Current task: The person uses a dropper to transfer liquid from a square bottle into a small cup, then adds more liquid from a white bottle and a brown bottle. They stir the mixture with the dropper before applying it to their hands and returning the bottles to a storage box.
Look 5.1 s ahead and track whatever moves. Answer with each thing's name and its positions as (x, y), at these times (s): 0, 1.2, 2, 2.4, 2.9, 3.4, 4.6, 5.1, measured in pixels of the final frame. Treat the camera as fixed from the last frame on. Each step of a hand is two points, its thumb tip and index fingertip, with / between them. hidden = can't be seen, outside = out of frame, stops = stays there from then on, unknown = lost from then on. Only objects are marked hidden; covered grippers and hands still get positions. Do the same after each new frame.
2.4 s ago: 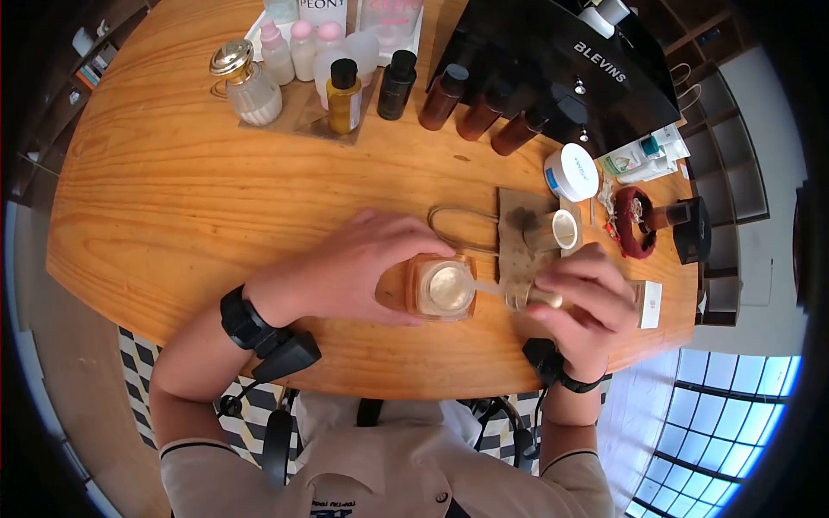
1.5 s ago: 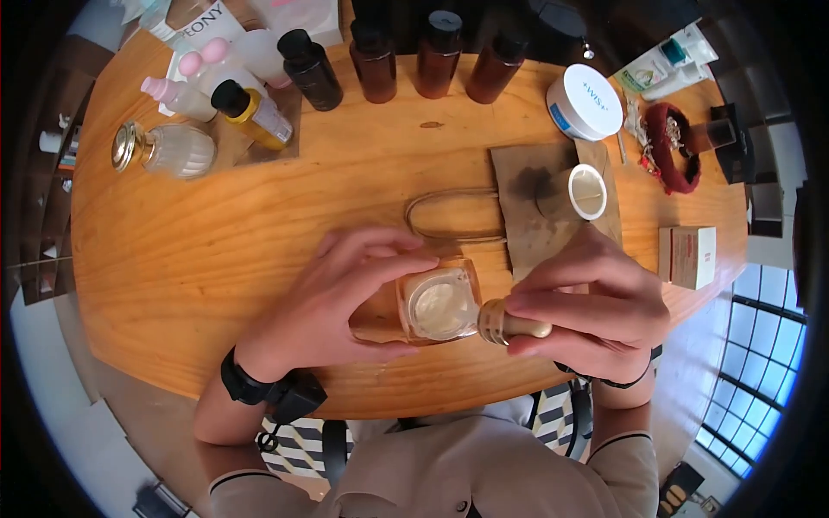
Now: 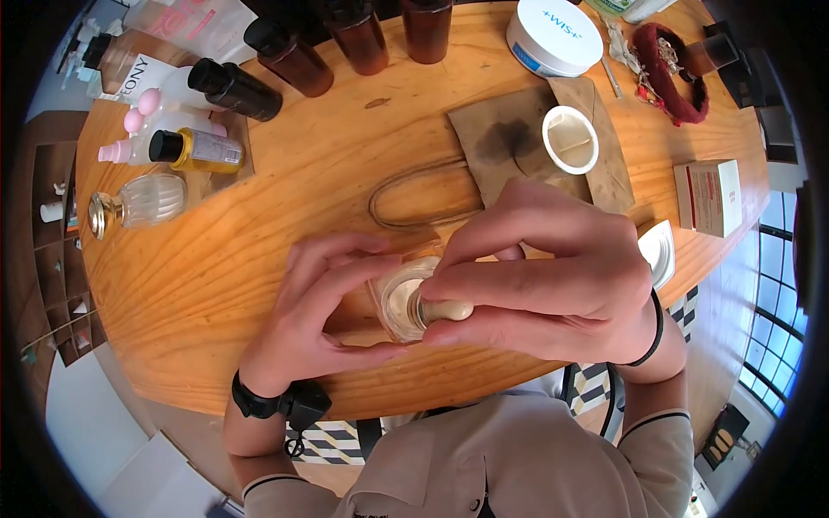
right hand: (444, 340)/(435, 297) (442, 341)/(433, 297) (444, 334)/(435, 288) (439, 340)/(429, 294) (440, 334)/(430, 288) (440, 336)/(429, 286) (452, 339)/(445, 284) (463, 341)/(458, 278)

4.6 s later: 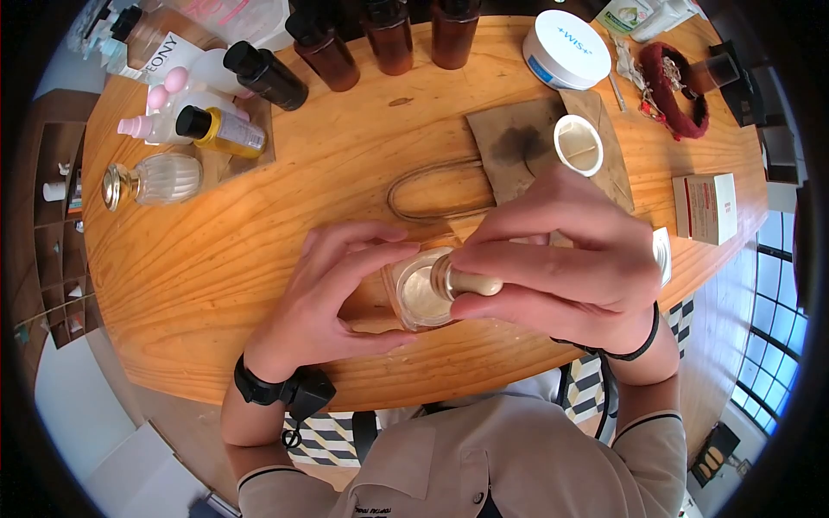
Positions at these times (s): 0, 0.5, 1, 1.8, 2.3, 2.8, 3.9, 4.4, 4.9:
glass dropper with gold collar and cream bulb: (448, 278) (457, 278) (452, 283) (710, 163) (592, 162) (599, 136) (608, 140) (630, 131) (624, 125)
right hand: (467, 320)/(466, 263) (478, 321)/(479, 257) (472, 324)/(473, 267) (725, 164)/(728, 143) (600, 166)/(607, 137) (605, 135)/(615, 117) (611, 150)/(619, 118) (637, 136)/(656, 114) (631, 128)/(642, 99)

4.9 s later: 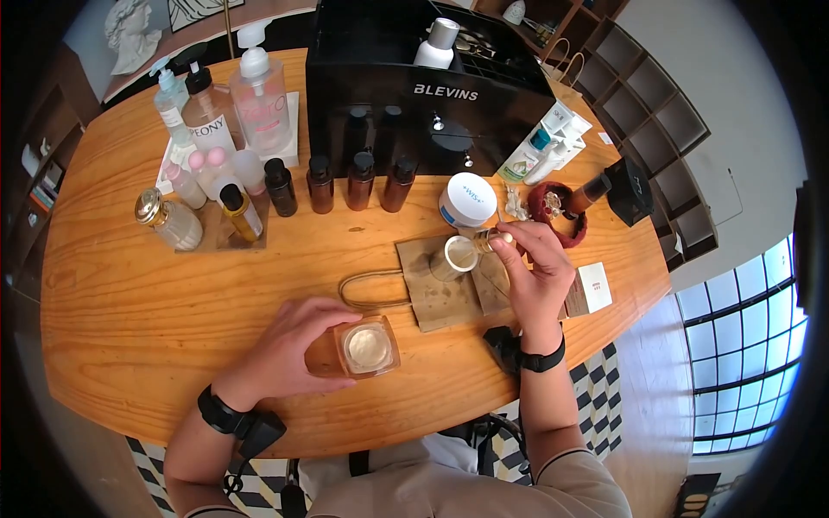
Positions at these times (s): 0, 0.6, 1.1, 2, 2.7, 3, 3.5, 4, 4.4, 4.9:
glass dropper with gold collar and cream bulb: (486, 241) (490, 240) (470, 253) (480, 246) (487, 247) (488, 246) (493, 251) (494, 252) (494, 259) (490, 250)
right hand: (490, 242)/(497, 225) (495, 240)/(510, 230) (478, 249)/(487, 237) (485, 247)/(491, 234) (497, 256)/(493, 242) (499, 258)/(494, 241) (510, 266)/(499, 241) (514, 272)/(497, 243) (509, 273)/(493, 247) (501, 257)/(500, 239)

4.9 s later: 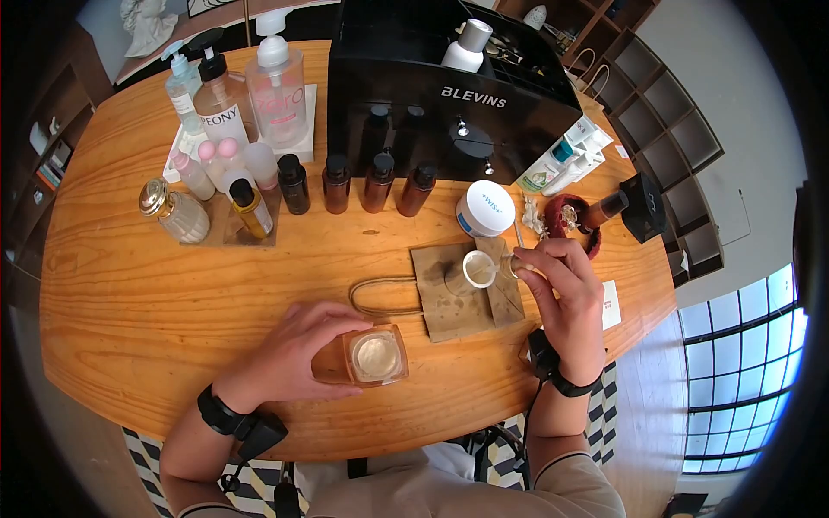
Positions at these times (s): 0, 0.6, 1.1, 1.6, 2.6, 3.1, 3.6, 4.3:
glass dropper with gold collar and cream bulb: (510, 265) (509, 257) (516, 247) (506, 246) (502, 254) (482, 265) stops
right hand: (521, 274)/(521, 255) (511, 252)/(531, 249) (518, 228)/(543, 234) (506, 240)/(520, 228) (520, 265)/(506, 240) (500, 271)/(490, 251) stops

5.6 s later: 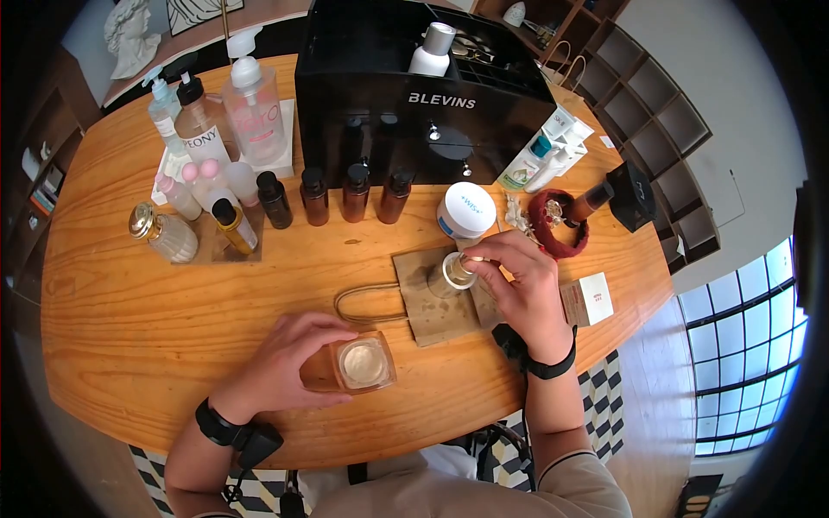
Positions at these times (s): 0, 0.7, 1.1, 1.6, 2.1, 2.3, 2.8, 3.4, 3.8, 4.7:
glass dropper with gold collar and cream bulb: (461, 268) (465, 269) (468, 264) (471, 266) (476, 265) (480, 264) (490, 259) (484, 263) (478, 264) (474, 264)
right hand: (471, 266)/(472, 252) (477, 267)/(477, 255) (476, 267)/(476, 255) (485, 275)/(479, 259) (476, 266)/(480, 252) (488, 271)/(488, 252) (496, 263)/(501, 249) (489, 264)/(492, 254) (483, 270)/(487, 257) (478, 268)/(484, 256)

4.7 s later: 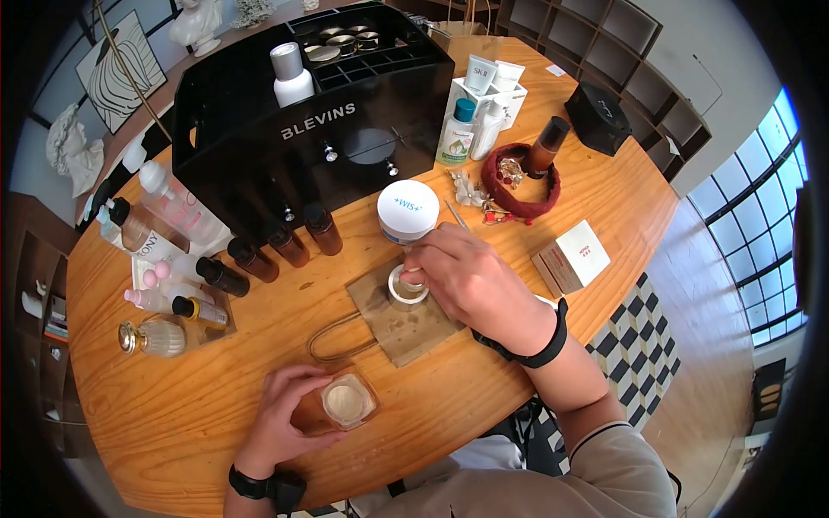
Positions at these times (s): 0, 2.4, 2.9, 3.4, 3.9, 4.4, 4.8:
right hand: (416, 281)/(417, 267) (420, 289)/(418, 277) (417, 289)/(419, 272) (414, 290)/(418, 272) (428, 277)/(432, 255) stops

